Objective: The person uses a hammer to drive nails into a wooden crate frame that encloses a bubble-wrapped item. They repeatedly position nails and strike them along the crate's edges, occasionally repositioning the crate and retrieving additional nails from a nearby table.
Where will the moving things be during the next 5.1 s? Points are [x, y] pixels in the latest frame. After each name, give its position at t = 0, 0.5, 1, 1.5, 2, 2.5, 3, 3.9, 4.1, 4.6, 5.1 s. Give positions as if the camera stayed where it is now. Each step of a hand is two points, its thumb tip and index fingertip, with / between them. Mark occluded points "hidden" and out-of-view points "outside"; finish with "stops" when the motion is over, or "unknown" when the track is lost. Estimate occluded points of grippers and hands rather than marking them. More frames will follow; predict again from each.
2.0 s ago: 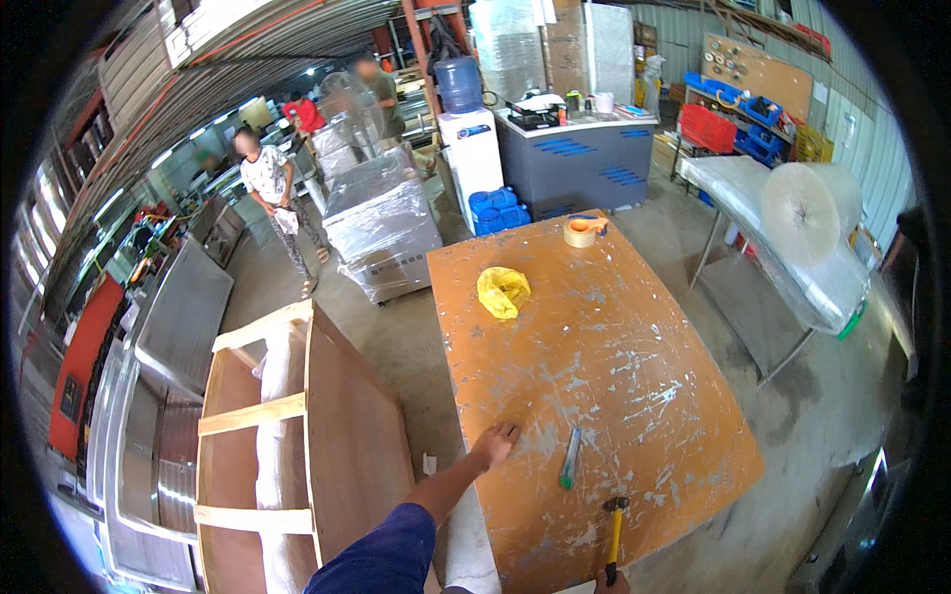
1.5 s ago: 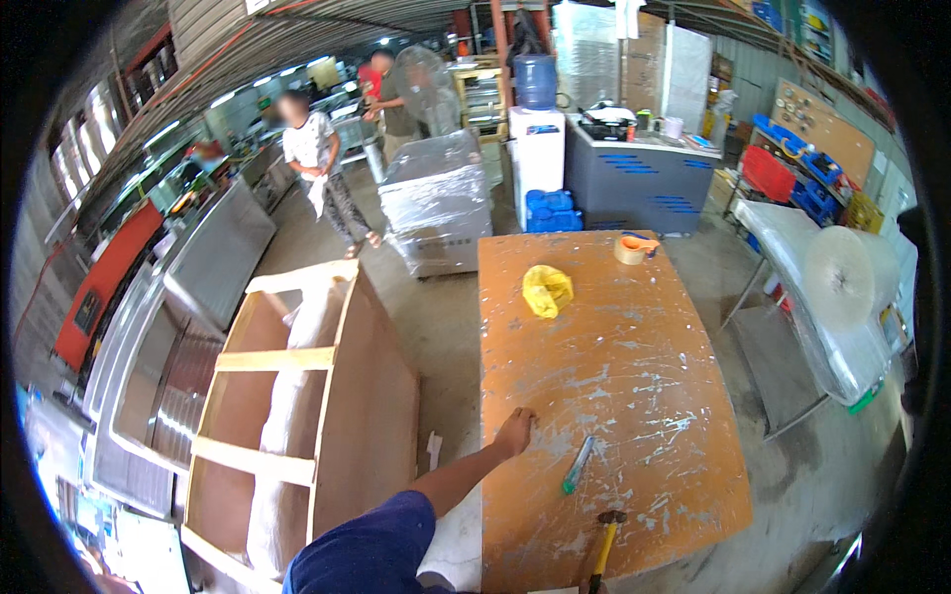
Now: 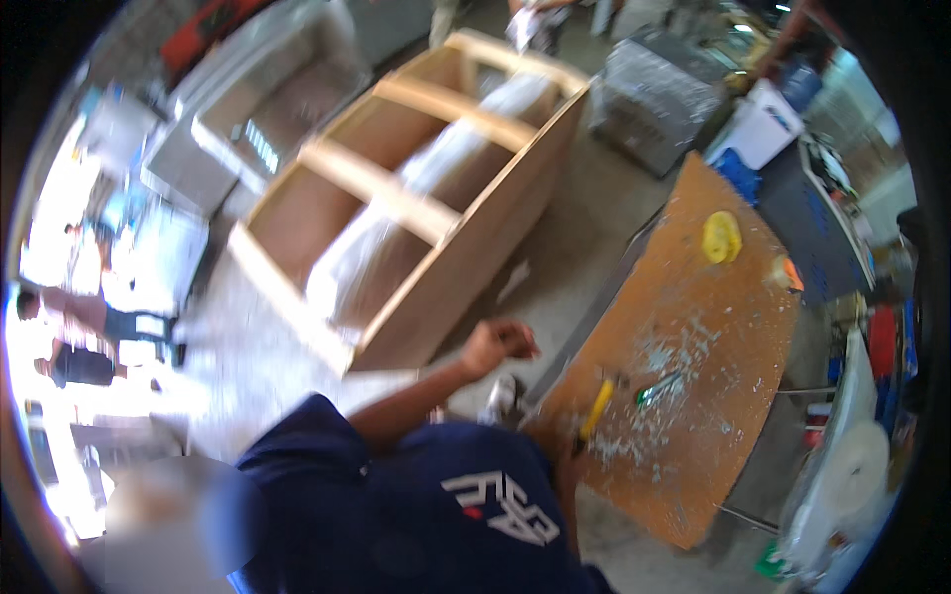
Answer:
yellow-handled hammer: [597, 407] [498, 346] [465, 362] [435, 362] [380, 367] [379, 371] [379, 355] [403, 326] [387, 379] [416, 381] [580, 408]
left hand: [522, 335]/[526, 337] [349, 361]/[349, 360] [357, 354]/[356, 351] [356, 353]/[353, 349] [364, 353]/[360, 347] [366, 353]/[362, 348] [365, 361]/[359, 353] [350, 410]/[348, 406] [353, 409]/[352, 404] [359, 397]/[349, 381] [350, 370]/[346, 348]
right hand: [565, 437]/[570, 436] [505, 386]/[514, 396] [483, 403]/[497, 404] [459, 402]/[471, 398] [419, 406]/[427, 383] [426, 400]/[436, 379] [422, 390]/[430, 368] [423, 385]/[434, 373] [428, 404]/[443, 397] [451, 416]/[468, 418] [583, 439]/[597, 433]

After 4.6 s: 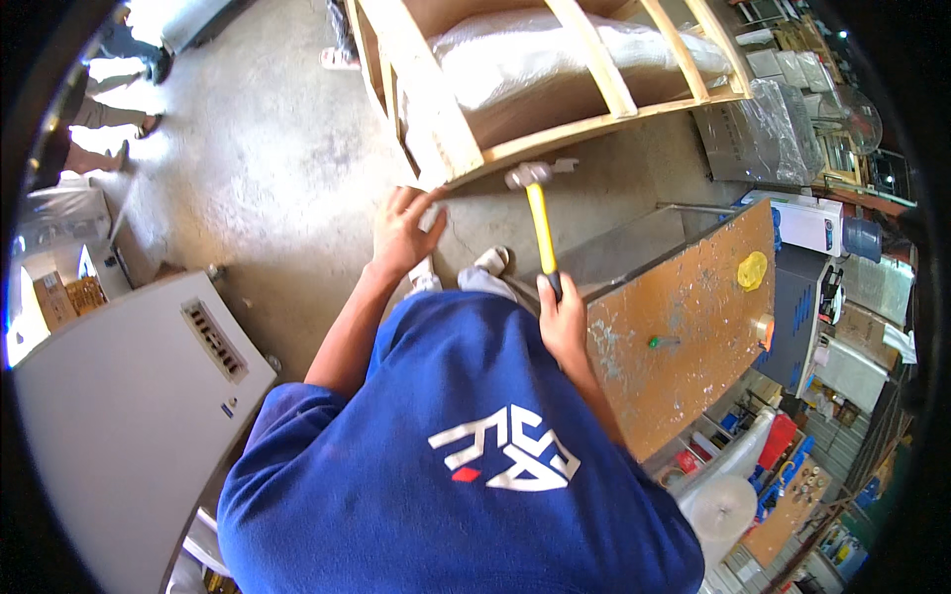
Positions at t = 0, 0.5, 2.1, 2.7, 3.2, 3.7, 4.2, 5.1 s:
yellow-handled hammer: [541, 227] [613, 325] [631, 331] [631, 331] [622, 321] [588, 264] [509, 202] [555, 163]
small metal nail: hidden hidden hidden [577, 273] [447, 157] [459, 166] [458, 163] [468, 163]
left hand: [441, 209]/[443, 186] [430, 172]/[434, 146] [538, 269]/[555, 254] [546, 275]/[559, 270] [438, 166]/[438, 161] [453, 172]/[453, 167] [460, 172]/[458, 165] [445, 193]/[428, 168]
right hand: [541, 279]/[548, 287] [594, 352]/[602, 352] [648, 294]/[647, 298] [582, 282]/[571, 284] [615, 324]/[620, 332] [578, 280]/[580, 268] [521, 228]/[529, 205] [555, 197]/[557, 176]

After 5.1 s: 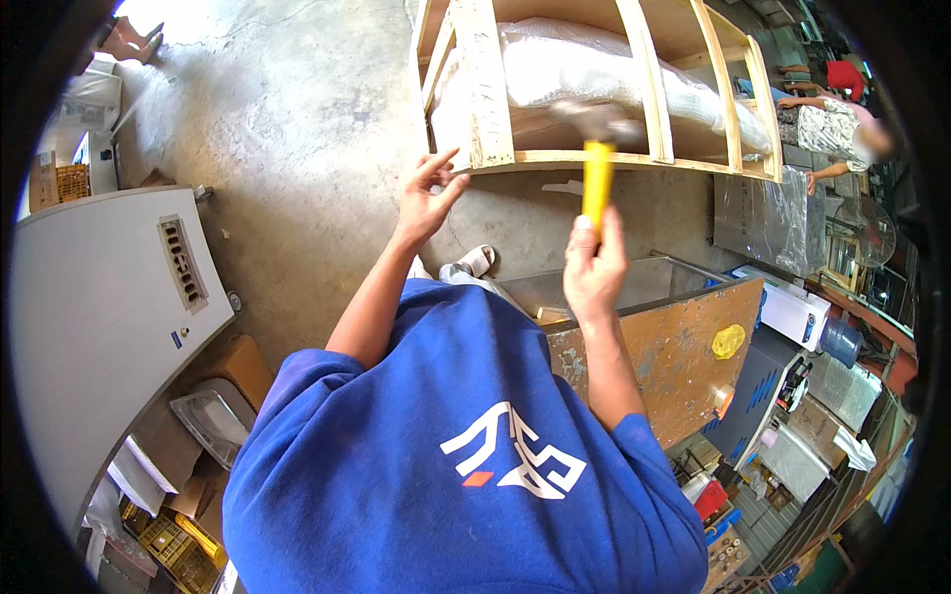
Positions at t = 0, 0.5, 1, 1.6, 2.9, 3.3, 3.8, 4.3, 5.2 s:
yellow-handled hammer: [596, 189] [682, 233] [541, 207] [530, 280] [669, 360] [620, 369] [578, 375] [596, 372] [642, 316]
small metal nail: hidden hidden hidden hidden hidden [676, 254] [642, 142] [641, 157] [638, 149]
left hand: [466, 180]/[458, 150] [415, 209]/[412, 194] [409, 210]/[408, 196] [443, 192]/[449, 173] [670, 263]/[674, 259] [670, 247]/[680, 247] [644, 147]/[637, 145] [640, 160]/[639, 149] [637, 152]/[636, 144]
right hand: [580, 221]/[587, 201] [642, 236]/[649, 218] [531, 236]/[549, 226] [522, 300]/[537, 288] [643, 363]/[640, 366] [671, 252]/[665, 246] [589, 370]/[585, 380] [598, 369]/[597, 375] [639, 318]/[628, 316]

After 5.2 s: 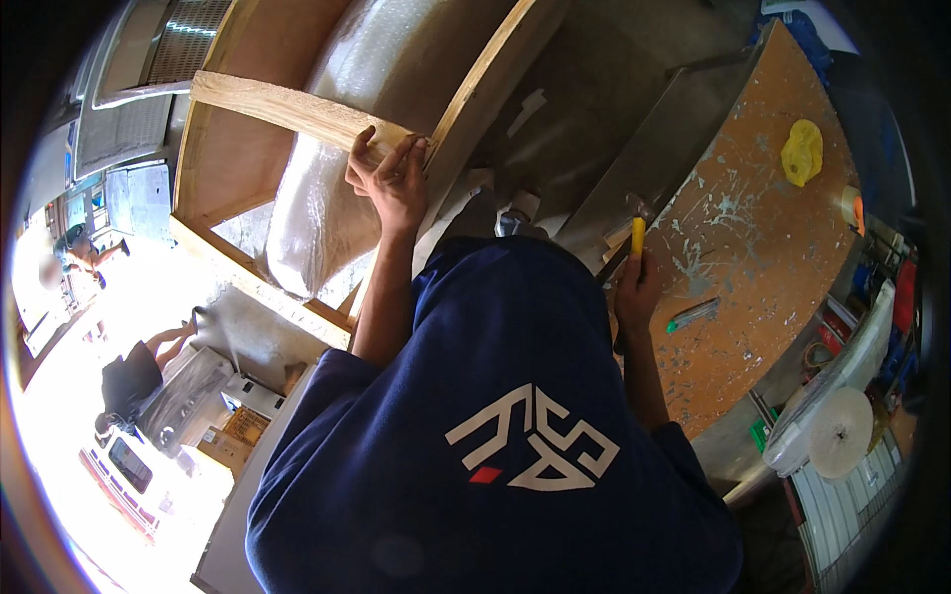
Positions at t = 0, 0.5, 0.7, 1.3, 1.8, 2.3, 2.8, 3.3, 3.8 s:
yellow-handled hammer: [636, 247] [617, 211] [582, 192] [554, 178] [540, 183] [534, 184] [518, 185] [476, 159] [472, 160]
small metal nail: [422, 141] [425, 141] [427, 140] [422, 144] [418, 137] [426, 132] [430, 131] [438, 129] [441, 130]
left hand: [423, 147]/[416, 139] [424, 149]/[417, 140] [425, 147]/[420, 138] [421, 153]/[416, 145] [417, 146]/[413, 137] [423, 142]/[418, 134] [429, 140]/[421, 131] [436, 137]/[429, 129] [439, 139]/[433, 130]
right hand: [632, 255]/[626, 252] [602, 231]/[607, 221] [572, 217]/[569, 199] [560, 208]/[559, 188] [545, 213]/[554, 200] [541, 212]/[552, 204] [530, 211]/[538, 193] [515, 178]/[522, 149] [517, 174]/[523, 147]

